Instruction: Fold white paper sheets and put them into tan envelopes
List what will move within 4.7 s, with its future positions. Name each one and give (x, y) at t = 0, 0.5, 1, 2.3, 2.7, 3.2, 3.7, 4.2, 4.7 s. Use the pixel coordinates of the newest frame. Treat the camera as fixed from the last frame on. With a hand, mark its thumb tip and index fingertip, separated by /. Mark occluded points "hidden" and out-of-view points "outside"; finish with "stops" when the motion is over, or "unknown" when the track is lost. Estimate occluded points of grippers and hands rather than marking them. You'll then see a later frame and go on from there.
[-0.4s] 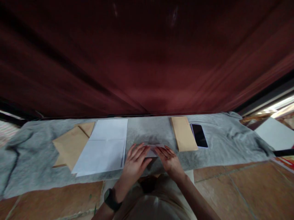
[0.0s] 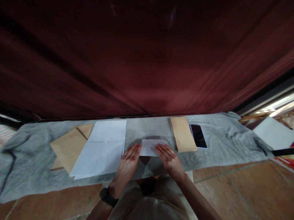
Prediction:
folded white paper sheet: (153, 148) (149, 154) (150, 155) (149, 149) (150, 149) (158, 157) (154, 148) (152, 146) (151, 145)
left hand: (135, 157)/(141, 147) (141, 155)/(137, 148) (142, 158)/(140, 152) (146, 150)/(144, 152) (153, 150)/(150, 151) (162, 162)/(158, 158) (144, 147)/(140, 150) (138, 144)/(137, 144) (134, 144)/(136, 144)
right hand: (163, 157)/(154, 149) (160, 164)/(152, 157) (160, 167)/(155, 157) (160, 153)/(160, 147) (154, 157)/(155, 145) (161, 154)/(152, 155) (166, 146)/(163, 149) (164, 143)/(163, 145) (164, 141)/(163, 144)

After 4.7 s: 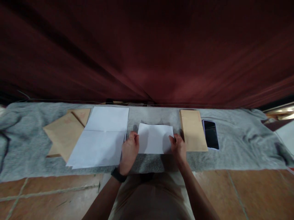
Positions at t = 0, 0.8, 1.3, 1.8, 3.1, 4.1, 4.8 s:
folded white paper sheet: (155, 139) (155, 137) (155, 151) (153, 146) (153, 134) (153, 130) (153, 130)
left hand: (137, 137)/(138, 136) (133, 153)/(135, 154) (132, 167)/(139, 165) (127, 170)/(145, 162) (137, 138)/(134, 139) (138, 127)/(135, 129) (139, 125)/(135, 127)
right hand: (170, 137)/(169, 139) (179, 145)/(179, 144) (176, 167)/(168, 164) (175, 164)/(164, 157) (168, 141)/(169, 144) (168, 132)/(171, 133) (168, 129)/(171, 133)

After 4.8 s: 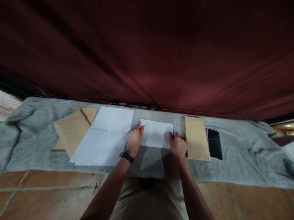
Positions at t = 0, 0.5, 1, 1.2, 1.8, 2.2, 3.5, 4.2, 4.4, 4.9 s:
left hand: (142, 127)/(138, 129) (143, 128)/(139, 129) (142, 127)/(139, 129) (142, 127)/(138, 129) (156, 136)/(154, 127) (151, 138)/(151, 128) (152, 154)/(152, 142) (148, 154)/(152, 150) (146, 153)/(150, 151) (143, 138)/(144, 139)
right hand: (171, 135)/(174, 138) (163, 136)/(165, 130) (156, 138)/(160, 128) (156, 138)/(160, 128) (158, 138)/(160, 129) (162, 138)/(164, 129) (162, 137)/(161, 138) (168, 154)/(161, 147) (165, 155)/(160, 150) (169, 142)/(167, 142)

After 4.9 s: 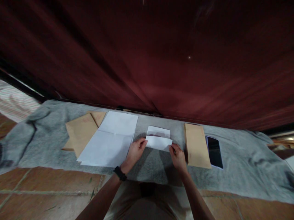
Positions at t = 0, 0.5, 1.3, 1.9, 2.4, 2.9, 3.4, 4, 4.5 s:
left hand: (146, 142)/(147, 144) (147, 135)/(147, 136) (148, 133)/(146, 135) (147, 133)/(145, 135) (147, 133)/(145, 134) (148, 133)/(145, 133) (156, 142)/(155, 133) (154, 141)/(152, 131) (151, 145)/(151, 135)
right hand: (170, 146)/(168, 148) (169, 141)/(169, 142) (170, 138)/(171, 139) (170, 137)/(172, 138) (166, 138)/(166, 135) (157, 142)/(161, 133) (159, 143)/(161, 133) (167, 143)/(171, 135) (156, 147)/(155, 139)

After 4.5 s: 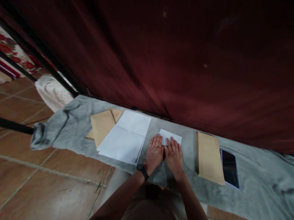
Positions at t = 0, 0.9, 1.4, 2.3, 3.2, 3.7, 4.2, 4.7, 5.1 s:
folded white paper sheet: (169, 139) (169, 142) (170, 141) (167, 147) (165, 142) (167, 141) (166, 142) (166, 142) (164, 143)
left hand: (162, 147)/(162, 138) (158, 153)/(162, 146) (160, 143)/(158, 136) (162, 142)/(163, 144) (157, 139)/(158, 141) (161, 142)/(163, 135) (165, 145)/(164, 136) (162, 146)/(161, 135) (159, 152)/(157, 141)
right hand: (167, 150)/(166, 142) (161, 142)/(160, 134) (163, 150)/(163, 142) (174, 148)/(170, 147) (174, 147)/(174, 140) (165, 148)/(165, 140) (167, 150)/(165, 141) (167, 148)/(167, 140) (170, 151)/(170, 143)

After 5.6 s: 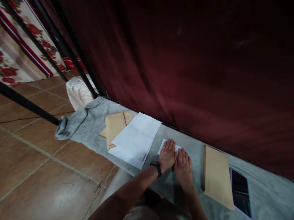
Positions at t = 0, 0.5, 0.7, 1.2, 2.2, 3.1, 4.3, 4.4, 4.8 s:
tan envelope: (115, 128) (115, 128) (115, 128) (115, 128) (114, 127) (83, 113) (148, 142) (151, 143) (150, 146)
left hand: (178, 152)/(176, 143) (168, 153)/(169, 144) (164, 158)/(166, 149) (160, 167)/(163, 156) (111, 134)/(106, 137) (95, 126)/(90, 128) (150, 153)/(145, 155) (151, 157)/(149, 161) (155, 164)/(165, 148)
right hand: (178, 161)/(178, 151) (172, 155)/(170, 147) (170, 156)/(171, 147) (167, 156)/(172, 146) (167, 156)/(172, 146) (168, 155)/(172, 146) (163, 154)/(162, 157) (164, 155)/(163, 156) (165, 158)/(162, 158)

